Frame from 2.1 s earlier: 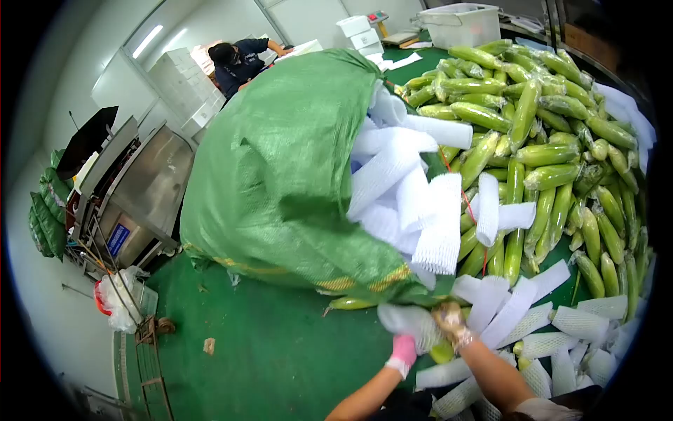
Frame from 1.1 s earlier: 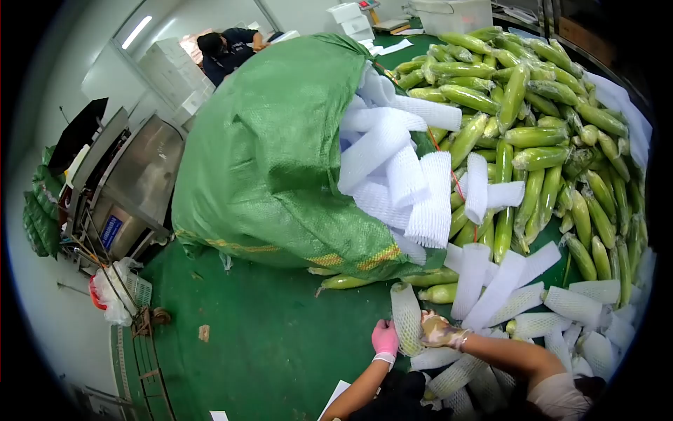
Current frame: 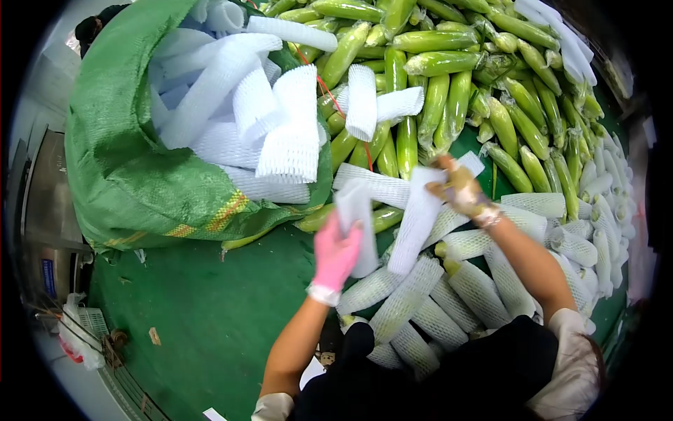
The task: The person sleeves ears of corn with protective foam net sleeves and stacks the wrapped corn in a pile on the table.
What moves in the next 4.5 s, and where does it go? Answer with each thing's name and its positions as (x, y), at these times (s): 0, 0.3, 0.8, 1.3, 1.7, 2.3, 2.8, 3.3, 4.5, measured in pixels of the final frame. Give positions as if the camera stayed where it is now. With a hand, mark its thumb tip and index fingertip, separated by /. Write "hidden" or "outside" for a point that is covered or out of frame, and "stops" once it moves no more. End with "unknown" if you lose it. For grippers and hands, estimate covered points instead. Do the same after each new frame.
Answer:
white foam net sleeve: (355, 223) (362, 69) (493, 179) stops
white foam net sleeve: (417, 219) (487, 229) (380, 265) (347, 247) (364, 239) (393, 188) (409, 187) (513, 217) (513, 217)
ear of corn: (385, 219) (385, 219) (385, 219) (385, 219) (385, 219) (404, 193) (408, 183) (513, 217) (513, 217)
white foam net sleeve: (373, 185) (373, 185) (373, 185) (373, 185) (373, 185) (373, 185) (373, 185) (373, 185) (307, 242)
ear of corn: (316, 219) (316, 219) (316, 219) (316, 219) (316, 219) (316, 219) (316, 219) (316, 219) (360, 205)
left hand: (362, 225)/(351, 208) (384, 108)/(350, 88) (352, 245)/(356, 239) (346, 239)/(335, 232) (356, 251)/(360, 255) (371, 189)/(359, 183) (434, 228)/(437, 222) (380, 221)/(381, 221) (316, 227)/(317, 222)
right hand: (428, 188)/(435, 166) (465, 189)/(462, 185) (370, 233)/(362, 236) (357, 254)/(359, 245) (377, 252)/(379, 248) (416, 177)/(408, 174) (432, 224)/(443, 190) (438, 207)/(445, 177) (351, 224)/(343, 224)

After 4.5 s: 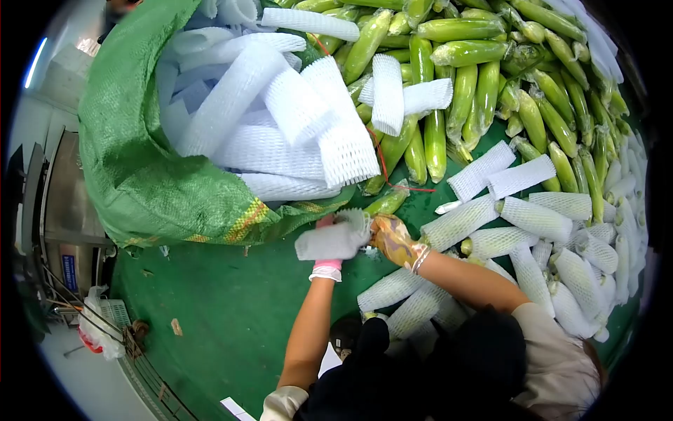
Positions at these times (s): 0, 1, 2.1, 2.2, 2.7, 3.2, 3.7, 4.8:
white foam net sleeve: (522, 176) (522, 176) (482, 180) (453, 194) (476, 127) (442, 184) (434, 187) (562, 167)
white foam net sleeve: (331, 238) (370, 229) hidden hidden hidden hidden hidden hidden
ear of corn: (387, 202) (362, 234) hidden hidden hidden hidden hidden hidden
left hand: (341, 222)/(343, 217) (367, 210)/(367, 214) (417, 189)/(421, 186) (428, 160)/(430, 146) (445, 121)/(445, 115) (450, 181)/(437, 170) (448, 167)/(452, 162) (559, 148)/(561, 142)
right hand: (377, 221)/(369, 221) (389, 197)/(396, 189) (482, 162)/(483, 114) (455, 153)/(456, 128) (472, 144)/(460, 138) (456, 184)/(454, 187) (444, 138)/(449, 149) (569, 142)/(563, 143)

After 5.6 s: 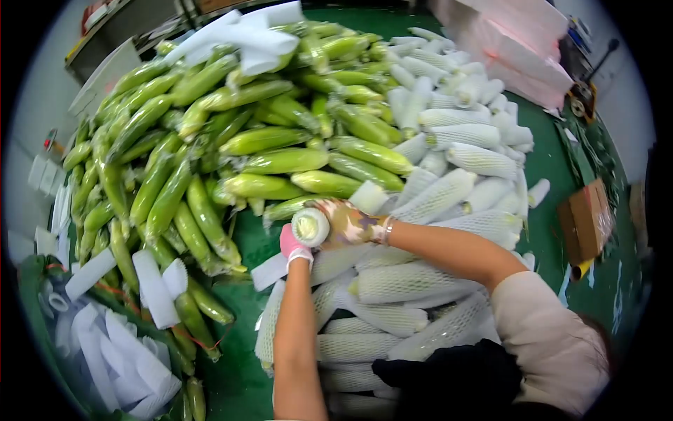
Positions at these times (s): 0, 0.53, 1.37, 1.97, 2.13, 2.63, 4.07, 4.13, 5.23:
white foam net sleeve: (311, 225) (424, 213) hidden hidden hidden hidden hidden hidden hidden
white foam net sleeve: (271, 270) (271, 270) (240, 283) (220, 316) (240, 322) (246, 340) (332, 374) stops
ear of corn: (307, 225) (413, 218) hidden hidden hidden hidden hidden hidden hidden
ear of corn: (210, 303) (210, 303) (210, 303) (210, 303) (210, 303) (216, 332) (336, 368) stops
white foam net sleeve: (156, 287) (156, 287) (156, 287) (156, 287) (156, 287) (156, 287) (206, 356) (221, 374) (226, 341)
left hand: (309, 219)/(309, 220) (255, 333)/(249, 337) (222, 326)/(224, 326) (193, 325)/(195, 322) (209, 321)/(208, 321) (224, 358)/(196, 340) (198, 364)/(195, 358) (208, 376)/(204, 371) (224, 351)/(219, 344)
right hand: (320, 239)/(312, 199) (439, 226)/(428, 194) (258, 258)/(267, 244) (207, 295)/(211, 298) (210, 303)/(215, 299) (197, 325)/(207, 326) (200, 359)/(174, 329) (197, 364)/(175, 339) (241, 327)/(238, 332)

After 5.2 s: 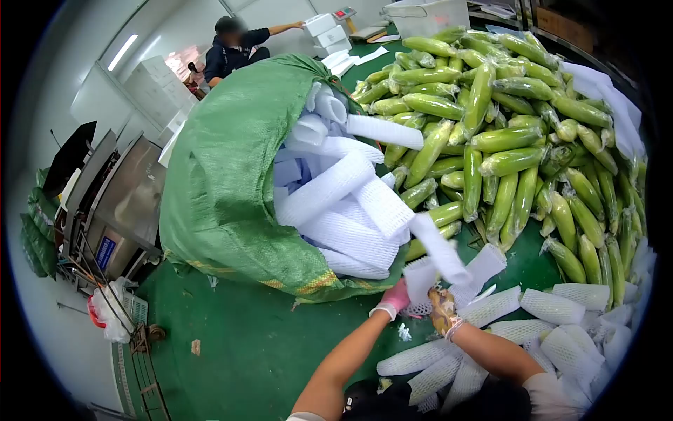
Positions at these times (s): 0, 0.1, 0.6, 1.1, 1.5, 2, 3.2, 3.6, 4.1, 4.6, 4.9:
white foam net sleeve: (420, 284) (420, 296) (451, 273) (436, 302) (444, 382) hidden hidden hidden hidden hidden hidden
ear of corn: hidden hidden hidden (442, 299) (445, 379) hidden hidden hidden hidden hidden hidden
white foam net sleeve: (440, 247) (440, 247) (440, 247) (440, 247) (457, 270) (281, 304) (250, 289) (262, 313) (266, 293) (291, 306) (253, 320)
ear of corn: hidden hidden hidden hidden hidden hidden (331, 292) (331, 302) (338, 314) (346, 327) (352, 336)
left hand: (419, 290)/(416, 281) (426, 304)/(425, 297) (433, 274)/(440, 274) (409, 281)/(415, 278) (413, 411)/(435, 384) (360, 327)/(367, 320) (293, 284)/(295, 277) (326, 326)/(326, 320) (325, 292)/(332, 281) (335, 285)/(342, 278) (335, 318)/(348, 321)
right hand: (441, 288)/(431, 288) (431, 293)/(436, 292) (454, 260)/(451, 262) (439, 299)/(436, 293) (446, 256)/(452, 239) (375, 321)/(376, 311) (308, 302)/(307, 291) (318, 324)/(327, 308) (352, 286)/(351, 271) (386, 288)/(379, 279) (363, 315)/(366, 319)

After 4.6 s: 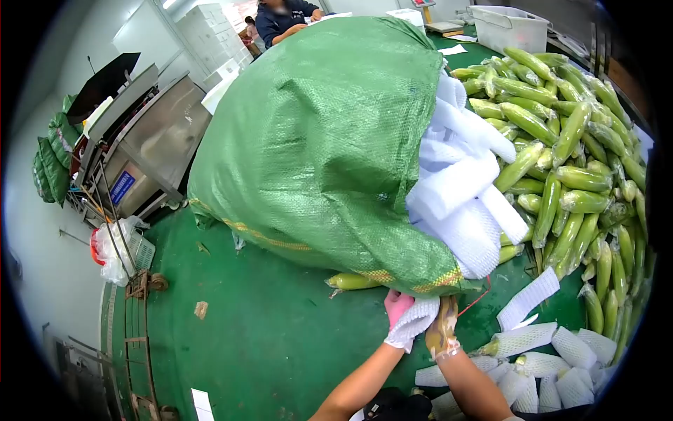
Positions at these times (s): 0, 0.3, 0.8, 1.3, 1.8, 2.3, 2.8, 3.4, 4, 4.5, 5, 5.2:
white foam net sleeve: (528, 299) (528, 299) (528, 299) (528, 299) (512, 298) (496, 288) (481, 293) (471, 283) (441, 320) (444, 338) stops
white foam net sleeve: (413, 321) (414, 357) (402, 356) (447, 354) hidden hidden hidden hidden hidden hidden hidden hidden
ear of corn: (412, 335) (419, 346) (399, 365) (447, 357) hidden hidden hidden hidden hidden hidden hidden hidden
ear of corn: (509, 253) (509, 253) (509, 253) (509, 253) (509, 253) (509, 253) (509, 253) (485, 301) (437, 315) (451, 337) stops
white foam net sleeve: hidden hidden hidden (466, 241) (466, 241) (466, 241) (466, 241) (466, 241) (466, 241) (440, 207) (513, 338) (513, 338)
left hand: (405, 285)/(413, 278) (408, 324)/(416, 329) (395, 333)/(398, 333) (438, 356)/(443, 343) (471, 322)/(474, 315) (468, 274)/(471, 260) (469, 273)/(476, 257) (462, 291)/(453, 287) (440, 303)/(443, 298) (455, 413)/(462, 413) (507, 306)/(512, 298) (522, 307)/(525, 298)
right hand: (451, 297)/(443, 286) (434, 325)/(435, 330) (416, 325)/(420, 331) (466, 371)/(466, 361) (541, 271)/(547, 250) (484, 276)/(480, 269) (467, 278)/(471, 275) (503, 280)/(503, 286) (472, 316)/(467, 307) (454, 231)/(470, 203) (515, 309)/(510, 299) (526, 305)/(523, 300)

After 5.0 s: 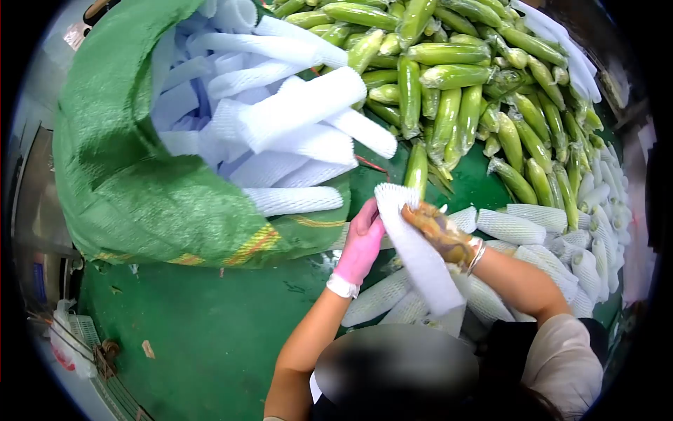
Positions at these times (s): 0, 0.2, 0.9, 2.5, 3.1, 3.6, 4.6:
green woven sack: (121, 158) (121, 158) (121, 158) (121, 158) (112, 139) (142, 129) (182, 174)
white foam net sleeve: (419, 247) (421, 246) (428, 258) (384, 171) (514, 256) hidden hidden
ear of corn: (416, 168) (416, 168) (416, 168) (378, 164) (514, 256) hidden hidden
white foam net sleeve: hidden hidden (362, 136) (362, 136) (362, 136) (368, 175) (236, 276)
left hand: (388, 217)/(393, 204) (412, 210)/(414, 198) (409, 202)/(410, 207) (370, 176)/(370, 171) (324, 218)/(314, 205) (235, 144)/(226, 131) (235, 257)/(232, 252)
right hand: (401, 216)/(392, 205) (417, 206)/(412, 200) (427, 212)/(427, 211) (396, 162)/(394, 169) (422, 155)/(418, 121) (370, 133)/(377, 117) (244, 259)/(249, 254)

